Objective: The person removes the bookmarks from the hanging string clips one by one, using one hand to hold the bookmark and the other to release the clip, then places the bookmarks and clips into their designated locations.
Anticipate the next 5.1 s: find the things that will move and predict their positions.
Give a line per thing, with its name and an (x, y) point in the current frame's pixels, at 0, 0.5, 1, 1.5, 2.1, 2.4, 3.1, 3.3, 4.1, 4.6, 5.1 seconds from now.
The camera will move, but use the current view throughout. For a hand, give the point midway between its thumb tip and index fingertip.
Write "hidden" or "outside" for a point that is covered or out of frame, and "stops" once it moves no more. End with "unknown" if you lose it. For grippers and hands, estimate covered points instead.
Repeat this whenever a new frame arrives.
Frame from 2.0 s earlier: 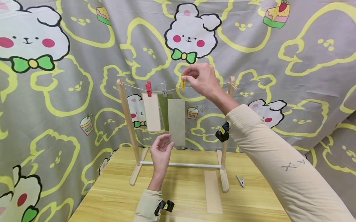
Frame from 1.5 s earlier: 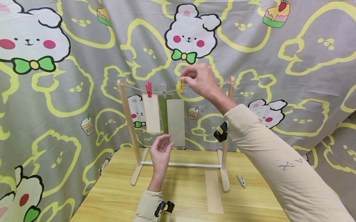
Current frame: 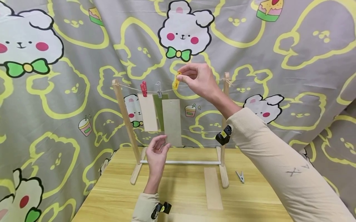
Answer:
gray-green bookmark: (172, 123) (172, 124) (172, 126) (173, 129) (175, 131) (177, 133) (181, 138) (182, 140) (183, 140) (186, 143) (189, 146)
yellow clothespin: (177, 81) (186, 81) (196, 86) (204, 91) (213, 99) (219, 104) (227, 116) (230, 119) (236, 132) (240, 140) (243, 145)
left hand: (168, 141) (168, 144) (167, 146) (168, 149) (169, 152) (171, 154) (176, 160) (176, 160) (178, 161) (182, 164) (185, 166)
right hand: (177, 75) (187, 75) (198, 80) (208, 87) (219, 95) (224, 101) (234, 113) (236, 116) (243, 130) (248, 140) (251, 145)

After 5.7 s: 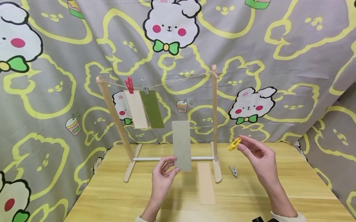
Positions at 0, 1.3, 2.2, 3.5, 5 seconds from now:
gray-green bookmark: (182, 146) (184, 153) (184, 162) (184, 170) (187, 180)
yellow clothespin: (235, 144) (242, 149) (248, 155) (249, 167) (247, 171)
left hand: (178, 166) (180, 171) (179, 178) (180, 185) (183, 195)
right hand: (242, 143) (250, 147) (255, 152) (253, 160) (248, 164)

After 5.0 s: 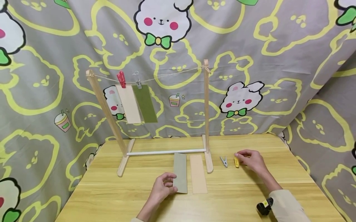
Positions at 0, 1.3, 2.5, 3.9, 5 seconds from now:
left hand: (177, 186) (178, 188) (173, 176) (170, 156) (153, 143)
right hand: (238, 155) (236, 157) (238, 151) (236, 138) (210, 128)

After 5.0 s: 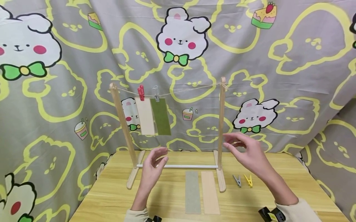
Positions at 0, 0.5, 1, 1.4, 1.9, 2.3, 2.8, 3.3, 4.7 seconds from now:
left hand: (166, 154) (157, 148) (154, 137) (154, 131) (156, 131) (157, 133) (155, 135) stops
right hand: (225, 142) (213, 131) (197, 120) (186, 109) (170, 97) (162, 93) (157, 88) (154, 86) (158, 90)

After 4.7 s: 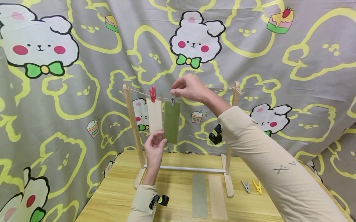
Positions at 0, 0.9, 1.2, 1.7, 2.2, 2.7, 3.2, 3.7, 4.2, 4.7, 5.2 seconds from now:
olive green bookmark: (171, 123) (172, 123) (171, 123) (168, 125) (168, 127) (169, 130) (173, 134) (175, 139) (176, 142) (177, 146) (179, 149)
gray clothespin: (173, 98) (175, 92) (176, 89) (175, 88) (181, 89) (189, 95) (200, 103) (214, 113) (223, 121) (230, 131) (237, 139)
left hand: (165, 138) (164, 138) (163, 139) (161, 141) (161, 144) (162, 147) (165, 151) (167, 155) (168, 159) (169, 162) (170, 165)
right hand: (172, 92) (175, 85) (177, 82) (178, 80) (183, 82) (192, 91) (204, 100) (218, 111) (229, 119) (237, 131) (244, 140)

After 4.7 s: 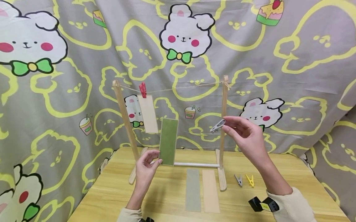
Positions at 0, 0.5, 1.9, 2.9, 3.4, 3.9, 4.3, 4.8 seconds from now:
olive green bookmark: (168, 142) (170, 145) (174, 156) (175, 161) (175, 163) (174, 165) (173, 168) (172, 168)
gray clothespin: (217, 126) (224, 134) (241, 154) (260, 155) (262, 157) (265, 160) (265, 165) (268, 170)
left hand: (160, 158) (161, 161) (166, 173) (169, 178) (168, 179) (167, 181) stops
right hand: (225, 125) (233, 134) (251, 154) (270, 155) (270, 157) (272, 159) (271, 162) (274, 167)

